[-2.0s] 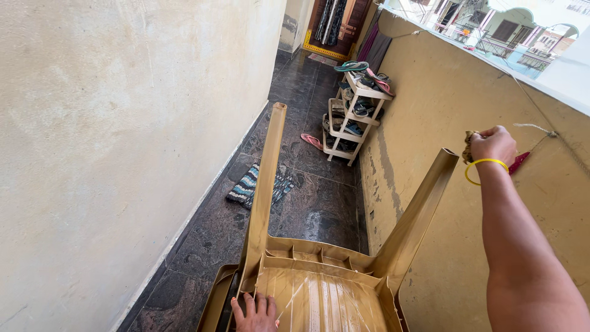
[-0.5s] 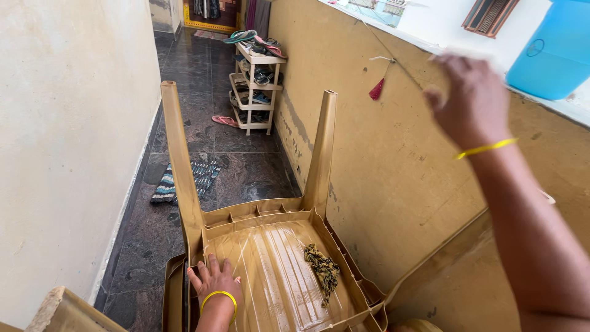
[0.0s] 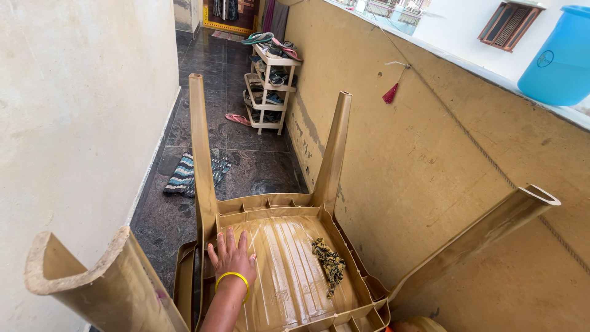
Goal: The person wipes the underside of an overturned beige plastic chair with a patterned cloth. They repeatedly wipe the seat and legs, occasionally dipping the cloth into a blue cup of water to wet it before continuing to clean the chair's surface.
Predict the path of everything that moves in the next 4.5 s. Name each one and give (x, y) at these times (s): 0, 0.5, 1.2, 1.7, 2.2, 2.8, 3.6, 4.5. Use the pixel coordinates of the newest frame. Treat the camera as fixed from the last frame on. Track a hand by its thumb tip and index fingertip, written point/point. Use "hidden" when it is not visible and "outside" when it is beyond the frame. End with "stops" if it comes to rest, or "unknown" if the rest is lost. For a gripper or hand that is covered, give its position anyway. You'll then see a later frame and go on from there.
yellow and black patterned cloth: (329, 264) (329, 264) (323, 259) (319, 255) (320, 200) (295, 227) (267, 259) (286, 233)
blue plastic mug: (562, 59) (410, 162) (274, 254) stops
left hand: (252, 258)/(243, 232) (248, 249)/(236, 224) (227, 229)/(222, 217) (228, 230)/(223, 216) (230, 228)/(224, 214) (228, 229)/(219, 213) (232, 231)/(221, 212) (291, 252)/(264, 205)

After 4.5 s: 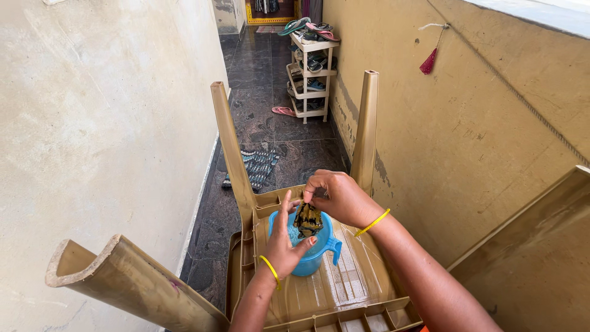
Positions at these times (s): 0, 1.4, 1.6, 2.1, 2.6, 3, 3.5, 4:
yellow and black patterned cloth: (308, 219) (298, 214) (303, 213) (286, 225) (297, 210) (294, 211) (290, 212) (286, 213)
left hand: (316, 237)/(287, 192) (293, 207)/(288, 189) (299, 213)/(297, 194) (280, 212)/(280, 225) (300, 209)/(296, 195) (277, 199)/(282, 205) (279, 203)/(288, 210) (274, 195)/(285, 201)
right hand: (313, 201)/(311, 197) (304, 217)/(292, 211) (307, 216)/(299, 212) (288, 217)/(301, 224) (296, 203)/(297, 212) (288, 202)/(296, 217) (283, 209)/(293, 209) (289, 205)/(295, 205)

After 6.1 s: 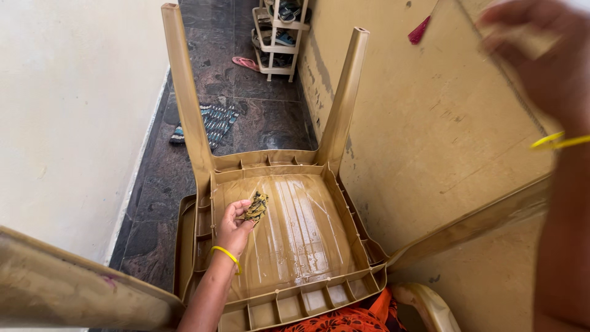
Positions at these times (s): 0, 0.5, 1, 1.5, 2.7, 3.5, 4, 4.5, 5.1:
yellow and black patterned cloth: (255, 208) (262, 224) (268, 226) (270, 221) (265, 216) (300, 189) (234, 155) (231, 160) hidden
left hand: (253, 221)/(249, 203) (255, 225)/(254, 201) (261, 226)/(259, 201) (257, 221)/(253, 196) (252, 206)/(257, 210) (239, 210)/(231, 193) (261, 221)/(255, 199) (251, 199)/(243, 180) (253, 197)/(242, 181)

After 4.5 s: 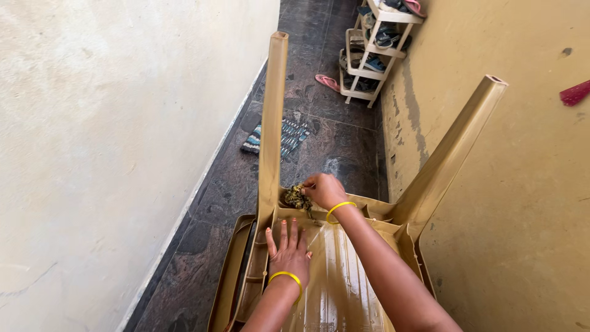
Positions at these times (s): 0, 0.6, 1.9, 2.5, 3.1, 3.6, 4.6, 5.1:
yellow and black patterned cloth: (296, 197) hidden (348, 199) (363, 207) (387, 218) (372, 217) (364, 192) (386, 192)
right hand: (304, 190)/(307, 185) (278, 201)/(286, 203) (355, 188)/(354, 186) (381, 200)/(379, 200) (400, 206)/(402, 200) (378, 217)/(390, 218) (366, 203)/(369, 203) (389, 215)/(388, 205)

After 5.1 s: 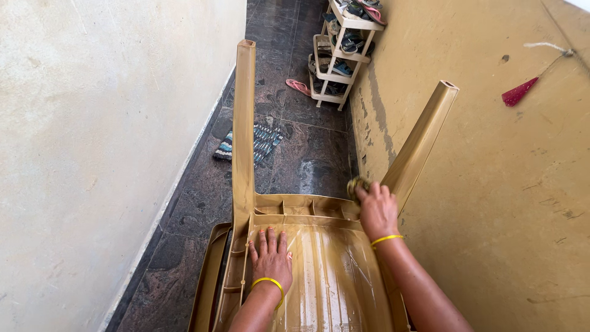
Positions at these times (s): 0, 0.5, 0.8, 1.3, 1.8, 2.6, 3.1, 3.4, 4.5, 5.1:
yellow and black patterned cloth: (357, 187) (448, 78) (426, 145) (391, 235) (398, 239) (413, 249) (363, 221) (373, 238) (289, 226) (262, 321)
left hand: (289, 254)/(281, 231) (286, 255)/(280, 232) (287, 257)/(280, 234) (286, 258)/(280, 234) (287, 257)/(281, 234) (287, 272)/(284, 245) (264, 289)/(260, 253) (262, 287)/(259, 258) (262, 259)/(243, 236) (248, 257)/(237, 231)
right hand: (361, 209)/(360, 199) (449, 99)/(450, 85) (426, 159)/(431, 148) (402, 261)/(391, 235) (391, 256)/(384, 254) (412, 273)/(415, 251) (358, 247)/(355, 238) (370, 258)/(371, 256) (289, 244)/(287, 229) (272, 314)/(257, 313)

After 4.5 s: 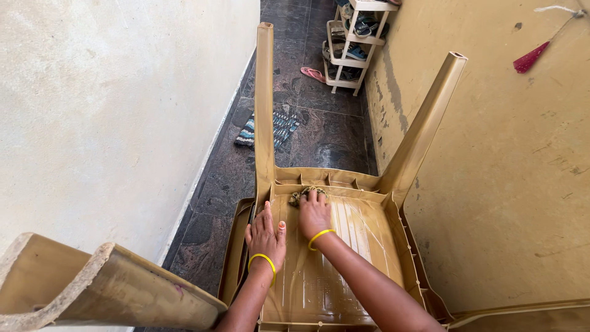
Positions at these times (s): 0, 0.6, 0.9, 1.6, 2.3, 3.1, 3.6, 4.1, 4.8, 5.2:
yellow and black patterned cloth: (305, 196) (285, 275) (314, 271) (385, 269) (292, 299) (272, 311) (403, 308) (384, 278) (315, 273) (353, 204)
left hand: (282, 221)/(265, 202) (270, 217)/(259, 199) (272, 220)/(265, 204) (280, 219)/(280, 216) (277, 220)/(282, 217) (269, 215)/(276, 211) (274, 218)/(278, 214) (276, 220)/(279, 217) (272, 215)/(276, 210) (264, 209)/(263, 200)
right hand: (306, 211)/(303, 198) (294, 269)/(280, 269) (318, 245)/(307, 240) (391, 273)/(384, 268) (310, 292)/(306, 287) (277, 303)/(262, 301) (400, 293)/(403, 298) (439, 277)/(427, 281) (332, 281)/(322, 269) (355, 217)/(362, 204)

